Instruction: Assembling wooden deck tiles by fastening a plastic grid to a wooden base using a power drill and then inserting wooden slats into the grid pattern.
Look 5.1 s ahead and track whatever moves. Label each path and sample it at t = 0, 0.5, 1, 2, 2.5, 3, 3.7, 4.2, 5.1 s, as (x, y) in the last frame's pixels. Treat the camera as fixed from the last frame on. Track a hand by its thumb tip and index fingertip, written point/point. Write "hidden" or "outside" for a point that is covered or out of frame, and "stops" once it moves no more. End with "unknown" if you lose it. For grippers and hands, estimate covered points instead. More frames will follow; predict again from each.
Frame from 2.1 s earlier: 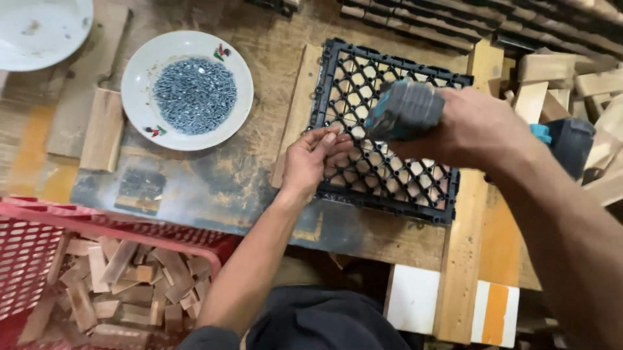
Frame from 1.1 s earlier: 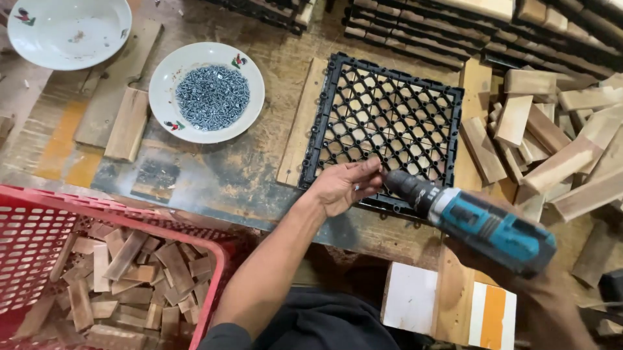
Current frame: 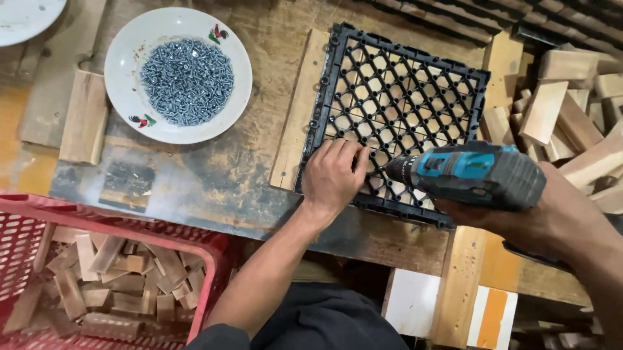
blue cordless drill: (472, 175) (446, 191) (549, 247) hidden hidden hidden (545, 245) (493, 208) (433, 194)
left hand: (368, 149)/(361, 148) (369, 151)/(361, 152) (218, 100)/(216, 89) (383, 185)/(386, 169) (381, 195)/(376, 170) (372, 194)/(370, 171) (353, 167)/(360, 148) (382, 155)/(376, 117) (380, 151)/(374, 122)
right hand: (441, 211)/(450, 178) (444, 223)/(431, 164) (499, 259)/(521, 229) unknown

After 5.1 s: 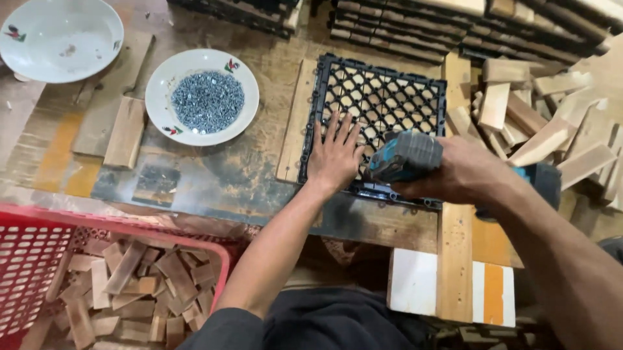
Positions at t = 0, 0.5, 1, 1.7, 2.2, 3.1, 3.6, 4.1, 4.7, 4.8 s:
blue cordless drill: (407, 157) (464, 191) (469, 232) (464, 235) (469, 233) (500, 259) (488, 260) (520, 213) (487, 179) (484, 176)
left hand: (366, 145)/(359, 125) (364, 173)/(360, 139) (353, 202)/(363, 160) (219, 117)/(203, 110) (187, 107)/(191, 100) (407, 155)/(411, 161) (410, 165)/(416, 167) (377, 147)/(388, 155) (377, 153)/(384, 154) (378, 152)/(384, 153)
right hand: (384, 200)/(406, 174) (447, 221)/(458, 190) (475, 250)/(485, 212) (474, 241)/(480, 212) (471, 245)/(489, 212) (527, 243)/(507, 242) (482, 264)/(490, 221) (493, 235)/(513, 204) (478, 212)/(482, 163) (478, 212)/(478, 167)

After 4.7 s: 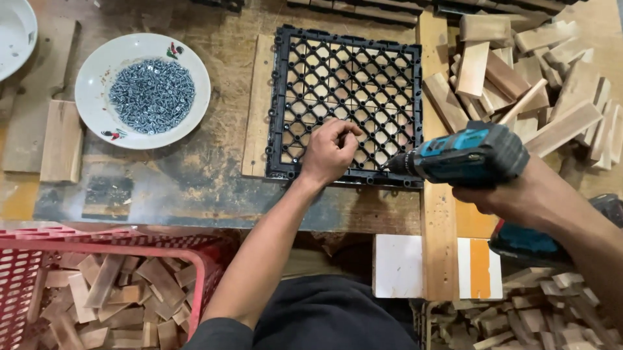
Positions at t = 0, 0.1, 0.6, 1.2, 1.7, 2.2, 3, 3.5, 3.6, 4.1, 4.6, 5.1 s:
blue cordless drill: (469, 156) (466, 151) (451, 151) (504, 204) (489, 230) (462, 170) (423, 165) (487, 178) (481, 173) (468, 182) (479, 190) (479, 190)
wooden deck tile with black plastic grid: (347, 107) (347, 107) (347, 107) (347, 107) (347, 107) (347, 107) (347, 107) (347, 107) (347, 107) (351, 109) (371, 82) (383, 35)
left hand: (352, 134)/(359, 135) (351, 134)/(359, 134) (350, 126)/(359, 127) (379, 144)/(386, 146) (379, 159)/(384, 167) (338, 141)/(344, 132) (338, 139)/(345, 130) (176, 100)/(171, 86) (176, 104)/(168, 88) (311, 187)/(316, 136) (310, 130)/(318, 90) (316, 33)/(286, 3)
right hand: (460, 193)/(463, 137) (461, 192)/(460, 142) (457, 194)/(453, 176) (470, 229)/(488, 200) (477, 247)/(478, 190) (446, 202)/(452, 159) (431, 179)/(405, 145) (486, 203)/(506, 148) (485, 198)/(505, 145) (449, 201)/(442, 148) (450, 146)/(435, 102) (427, 55)/(450, 31)

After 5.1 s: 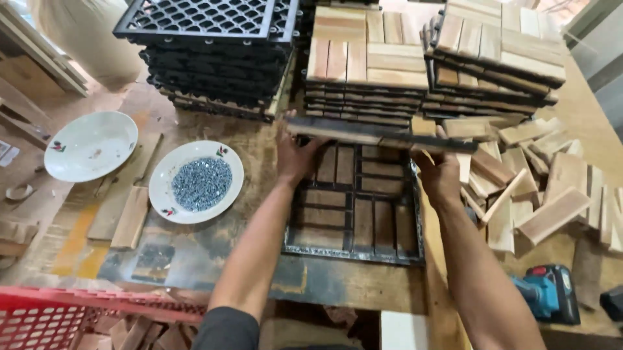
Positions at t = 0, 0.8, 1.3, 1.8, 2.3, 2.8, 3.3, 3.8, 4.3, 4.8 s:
wooden deck tile with black plastic grid: (378, 134) (352, 191) (345, 198) (343, 196) (344, 189) (346, 184) (359, 178) (391, 47) (369, 37) (369, 37)
left hand: (322, 136)/(301, 117) (304, 172)/(288, 178) (346, 243)/(323, 203) (337, 267)/(311, 221) (319, 256)/(287, 206) (286, 204)/(286, 203) (286, 232)/(286, 202) (306, 104)/(307, 81) (334, 118)/(309, 85) (335, 115)/(315, 79)
right hand: (412, 149)/(429, 131) (410, 192)/(419, 180) (389, 253)/(402, 222) (388, 256)/(400, 225) (384, 265)/(410, 221) (415, 229)/(414, 208) (420, 253)/(432, 217) (461, 122)/(476, 90) (395, 126)/(420, 98) (401, 121)/(407, 95)

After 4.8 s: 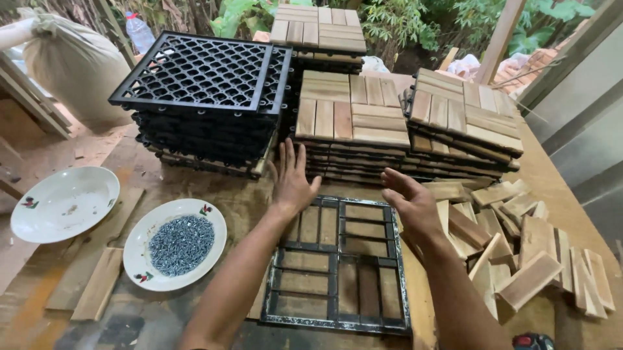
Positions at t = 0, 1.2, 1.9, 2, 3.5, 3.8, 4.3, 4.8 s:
pale wooden slat: (442, 216) (439, 217) (376, 231) (366, 240) (367, 241) (373, 244) stops
grey-brown wooden slat: hidden hidden hidden hidden (361, 258) (363, 276) (350, 269) (350, 295)
tan wooden slat: (422, 246) (422, 246) (422, 246) (422, 246) (422, 246) (422, 246) (422, 246) (430, 226)
left hand: (320, 181)/(301, 147) (342, 251)/(319, 229) (327, 243)/(317, 224) (329, 243)/(319, 223) (333, 227)/(339, 213) (336, 227)/(342, 217) (344, 230)/(350, 222) (374, 263)/(359, 229)
right hand: (382, 194)/(386, 168) (421, 239)/(435, 224) (395, 262)/(397, 241) (396, 263)/(379, 245) (379, 268)/(373, 250) (360, 303)/(364, 272) (340, 290)/(344, 272) (424, 245)/(430, 245)

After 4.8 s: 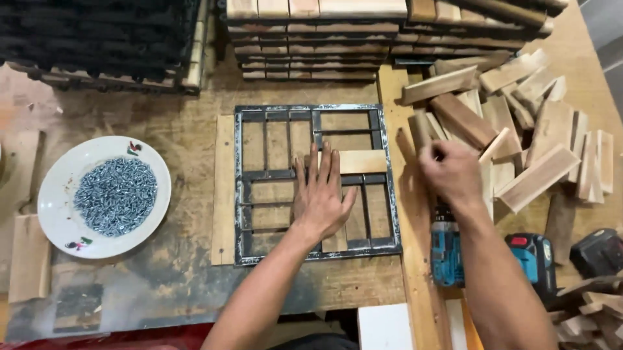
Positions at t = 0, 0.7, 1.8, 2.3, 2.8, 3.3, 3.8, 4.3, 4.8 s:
tan wooden slat: (424, 136) (355, 211) (355, 217) stops
light wooden slat: (438, 129) (438, 129) (430, 152) (382, 197) (378, 213) stops
reddish-brown wooden slat: (464, 121) (464, 121) (464, 121) (464, 121) (464, 121) (464, 121) (416, 109) (350, 145) (348, 143)
left hand: (357, 190)/(337, 151) (343, 175)/(341, 146) (349, 174)/(342, 151) (349, 172)/(342, 152) (347, 174)/(340, 151) (348, 171)/(342, 150) (327, 163)/(311, 137) (330, 162)/(326, 138) (338, 166)/(328, 142)
right hand: (416, 160)/(423, 159) (335, 246)/(353, 216) (435, 149)/(440, 149) (376, 215)/(384, 197) (376, 254)/(372, 221) (458, 166)/(494, 159) (429, 137)/(429, 111) (395, 138)/(378, 125) (407, 140)/(399, 115)

